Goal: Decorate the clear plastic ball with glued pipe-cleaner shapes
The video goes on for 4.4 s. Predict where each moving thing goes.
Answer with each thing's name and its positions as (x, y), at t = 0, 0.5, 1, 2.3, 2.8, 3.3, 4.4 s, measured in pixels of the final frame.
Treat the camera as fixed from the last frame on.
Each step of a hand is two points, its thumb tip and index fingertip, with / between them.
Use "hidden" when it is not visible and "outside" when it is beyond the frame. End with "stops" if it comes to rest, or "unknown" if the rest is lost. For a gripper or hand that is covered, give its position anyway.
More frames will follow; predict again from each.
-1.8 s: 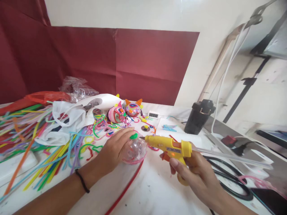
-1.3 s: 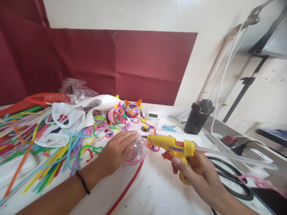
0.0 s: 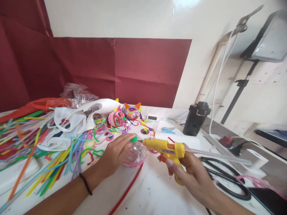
yellow hot glue gun: (168, 151) (164, 155) (164, 156) (165, 152) (164, 155) (165, 151) (169, 143)
left hand: (129, 144)/(135, 136) (129, 145)/(136, 138) (129, 145)/(137, 138) (130, 147)/(138, 139) (130, 146)/(138, 139) (130, 146)/(138, 139) (130, 148)/(138, 143)
right hand: (167, 158)/(163, 156) (165, 165)/(162, 163) (163, 168)/(164, 162) (165, 160)/(166, 161) (164, 166)/(163, 163) (166, 160)/(166, 161) (167, 144)/(167, 146)

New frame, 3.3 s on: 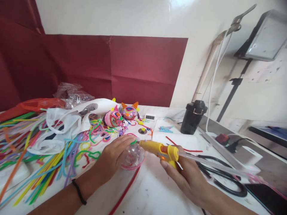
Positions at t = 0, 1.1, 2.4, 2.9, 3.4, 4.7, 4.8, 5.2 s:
yellow hot glue gun: (163, 152) (167, 142) (165, 178) stops
left hand: (127, 148)/(135, 139) (127, 149)/(135, 143) (130, 153)/(139, 145) (130, 153)/(140, 144) (131, 154)/(140, 144) (127, 154)/(133, 144) (127, 154)/(132, 145) (126, 153)/(132, 146)
right hand: (164, 161)/(164, 162) (165, 144)/(165, 146) (142, 142)/(144, 147) (135, 141)/(139, 140) (138, 141)/(140, 138) (133, 140)/(136, 138) stops

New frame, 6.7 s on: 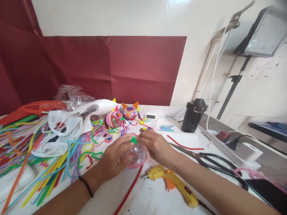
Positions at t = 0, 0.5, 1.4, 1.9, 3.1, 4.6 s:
left hand: (129, 155)/(135, 147) (129, 155)/(134, 146) (128, 156)/(135, 146) (128, 153)/(131, 139) (131, 153)/(135, 138) (132, 163)/(130, 133)
right hand: (143, 141)/(135, 144) (144, 142)/(133, 143) (146, 143)/(132, 141) (147, 144)/(134, 140) (143, 146)/(135, 138) (147, 156)/(143, 140)

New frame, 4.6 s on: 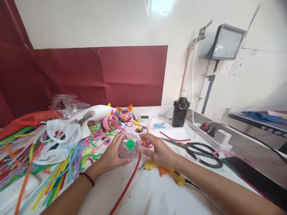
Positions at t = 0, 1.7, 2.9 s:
clear plastic ball with green cap and pink trim: (130, 148) (123, 143) (125, 141)
long red pipe cleaner: (128, 184) (139, 163) (148, 180)
left hand: (130, 159)/(126, 133) (124, 139)/(121, 132) (117, 134)/(114, 129)
right hand: (142, 150)/(138, 137) outside (140, 184)/(135, 193)

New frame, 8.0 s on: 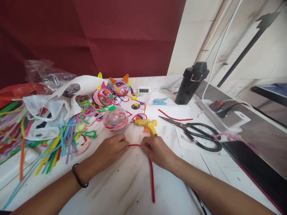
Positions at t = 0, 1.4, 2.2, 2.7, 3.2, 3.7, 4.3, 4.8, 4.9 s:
long red pipe cleaner: (148, 154) (140, 146) (140, 142) (140, 141) (141, 140) (142, 140) (144, 138) (142, 137) (139, 137)
left hand: (128, 145)/(128, 149) (115, 162)/(125, 160) (121, 175)/(129, 158) (122, 165)/(125, 160) (122, 163)/(125, 155) (123, 157)/(125, 152) (122, 159)/(124, 153) (125, 147)/(123, 155) (125, 147)/(123, 154)
right hand: (144, 146)/(144, 151) (145, 159)/(147, 162) (142, 157)/(144, 159) (142, 157)/(145, 160) (144, 156)/(146, 160) (140, 159)/(141, 162) (141, 155)/(143, 159) (138, 153)/(138, 156) (137, 146)/(136, 148)

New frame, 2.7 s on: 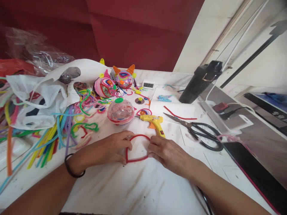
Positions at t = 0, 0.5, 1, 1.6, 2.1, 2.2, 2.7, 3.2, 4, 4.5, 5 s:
long red pipe cleaner: (146, 137) (147, 136) (148, 136) (151, 134) (149, 133) (146, 133) (147, 155) (164, 164) (162, 153) (162, 148) (149, 137)
left hand: (128, 161)/(130, 155) (127, 158)/(130, 151) (128, 153)/(130, 148) (127, 154)/(129, 149) (130, 143)/(128, 150) (130, 142)/(128, 149) (128, 141)/(127, 146) (128, 142)/(124, 144) (128, 139)/(125, 144) stops
right hand: (148, 153)/(151, 156) (149, 152)/(152, 157) (146, 155)/(147, 158) (148, 151)/(148, 155) (145, 149)/(144, 152) (144, 142)/(142, 144) (134, 135)/(134, 137) (138, 135)/(135, 137) (179, 169)/(167, 174) (167, 175)/(166, 181) (149, 152)/(148, 154)

